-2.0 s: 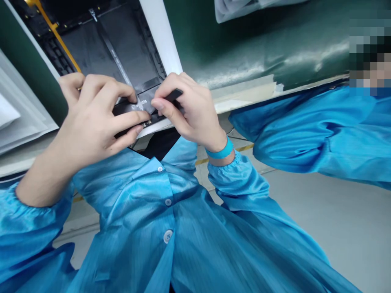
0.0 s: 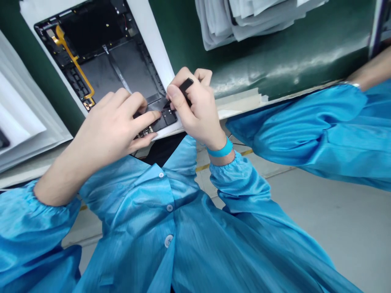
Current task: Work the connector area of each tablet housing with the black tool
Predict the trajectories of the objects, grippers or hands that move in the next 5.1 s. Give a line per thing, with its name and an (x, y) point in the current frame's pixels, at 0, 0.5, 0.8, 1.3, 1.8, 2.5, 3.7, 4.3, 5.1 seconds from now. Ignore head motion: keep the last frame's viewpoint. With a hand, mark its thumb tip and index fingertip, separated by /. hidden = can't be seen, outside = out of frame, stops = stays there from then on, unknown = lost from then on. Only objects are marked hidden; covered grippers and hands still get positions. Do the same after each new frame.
black tweezer tool: (178, 93) (204, 87) (181, 94) (176, 95) (197, 95) (194, 112) (148, 120) (253, 123) (158, 171)
black tablet housing on white foam sheet: (109, 69) (109, 69) (109, 69) (109, 69) (109, 69) (120, 94) outside stops
left hand: (156, 134)/(157, 118) (98, 147)/(82, 104) (100, 156)/(88, 117) (153, 134)/(160, 112) (143, 140)/(141, 106) (75, 103)/(72, 115) unknown
right hand: (171, 84)/(168, 103) (212, 62)/(193, 99) (189, 69)/(174, 98) (175, 75)/(170, 101) (210, 72)/(184, 100) (198, 69)/(195, 105) unknown

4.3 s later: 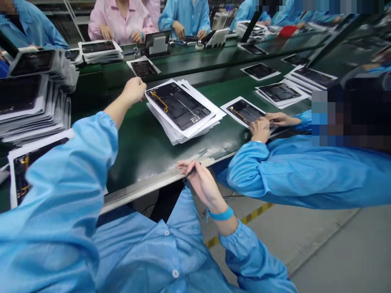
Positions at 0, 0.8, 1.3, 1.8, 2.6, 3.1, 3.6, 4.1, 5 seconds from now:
black tweezer tool: (190, 172) (154, 194) (148, 204) (162, 166) (162, 170) (161, 172) (159, 175) (158, 175) (161, 172)
black tablet housing on white foam sheet: (178, 105) (143, 147) (142, 159) stops
left hand: (146, 89)/(145, 91) (120, 121)/(122, 126) (131, 140)/(130, 132) (147, 197)/(157, 190) (149, 194)/(152, 183) (150, 194)/(152, 183) (149, 190)/(153, 184) (149, 191)/(152, 181) (150, 188)/(150, 185)
right hand: (195, 158)/(189, 172) (159, 178)/(143, 179) (144, 193)/(133, 204) (159, 160)/(159, 166) (160, 165)/(160, 173) (159, 167)/(163, 174) (154, 173)/(157, 179) (153, 173)/(155, 179) (153, 170)/(156, 175)

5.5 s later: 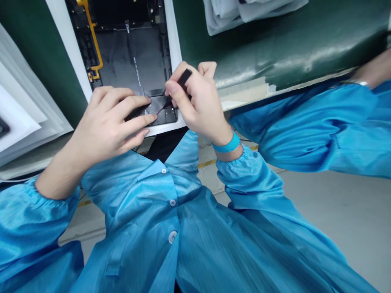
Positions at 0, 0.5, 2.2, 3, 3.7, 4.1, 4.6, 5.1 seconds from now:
black tweezer tool: (175, 90) (183, 89) (196, 98) (207, 111) (300, 86) (364, 20) (358, 37) (125, 160)
black tablet housing on white foam sheet: (123, 53) (123, 53) (113, 72) hidden hidden hidden hidden hidden
black tablet housing on white foam sheet: hidden hidden hidden hidden outside hidden hidden (89, 72)
left hand: (147, 129)/(154, 118) (156, 121)/(159, 113) unknown
right hand: (168, 79)/(169, 98) (177, 81)/(172, 99) (197, 56)/(176, 79) (227, 53)/(181, 84) outside/(287, 60) unknown

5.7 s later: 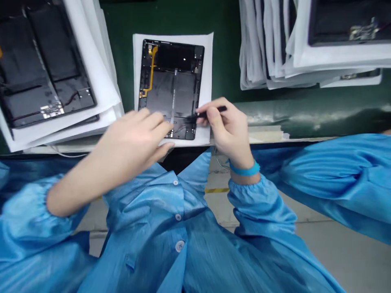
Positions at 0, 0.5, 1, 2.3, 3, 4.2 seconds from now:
black tweezer tool: (203, 115) (195, 116) (198, 116) (201, 116) (193, 124) (191, 127)
left hand: (168, 138)/(167, 126) (166, 138)/(174, 133) (163, 138)/(175, 135) (168, 135)/(177, 133) (165, 138)/(177, 133) (165, 136)/(172, 132)
right hand: (209, 107)/(194, 117) (193, 106)/(188, 118) (197, 103)/(190, 118) (199, 106)/(190, 122) (194, 119)/(183, 127) (188, 129)/(180, 130)

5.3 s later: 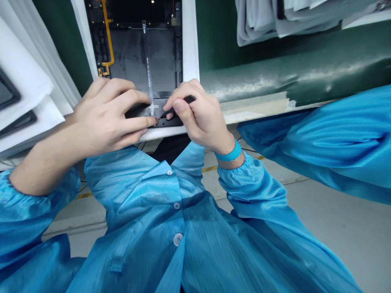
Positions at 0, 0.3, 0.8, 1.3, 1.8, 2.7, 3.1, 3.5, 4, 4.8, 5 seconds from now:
black tweezer tool: (177, 107) (175, 108) (175, 109) (174, 110) (174, 109) (174, 109) (172, 109) (178, 98) (184, 93) (194, 96) (196, 97)
left hand: (148, 130)/(153, 120) (147, 131)/(155, 119) (146, 132)/(156, 120) (148, 133)/(154, 120) (144, 135)/(155, 120) (144, 139)/(150, 123) (148, 131)/(149, 122) (148, 128)/(150, 122) (151, 131)/(160, 119) (163, 128)/(168, 111) (163, 128)/(168, 111)
right hand: (175, 102)/(164, 114) (173, 106)/(163, 115) (172, 107)/(162, 115) (172, 108)/(162, 115) (171, 104)/(163, 115) (168, 105)/(161, 113) (167, 106)/(157, 113) (174, 88)/(169, 104) (184, 77)/(174, 100) (199, 85)/(180, 102) (203, 86)/(183, 104)

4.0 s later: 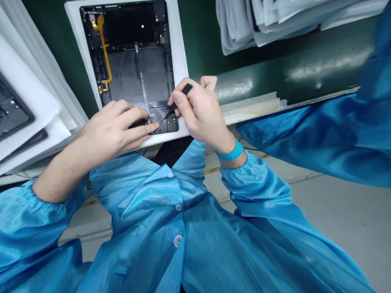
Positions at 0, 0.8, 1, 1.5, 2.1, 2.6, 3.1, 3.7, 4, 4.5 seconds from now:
black tweezer tool: (176, 103) (185, 105) (186, 106) (211, 95) (219, 113) (197, 152) outside (255, 146) (276, 155) (324, 125)
black tablet housing on white foam sheet: (129, 67) (129, 67) (129, 67) (129, 67) (140, 99) (73, 163) hidden hidden hidden hidden
left hand: (149, 138)/(157, 126) (160, 135)/(164, 119) (160, 135)/(164, 119) (132, 120)/(122, 77) (105, 95)/(108, 95) (35, 112)/(32, 106) outside unknown
right hand: (173, 90)/(168, 109) (186, 97)/(174, 111) (190, 97)/(176, 112) (221, 91)/(190, 97) (230, 81)/(208, 99) (203, 131)/(185, 133) unknown

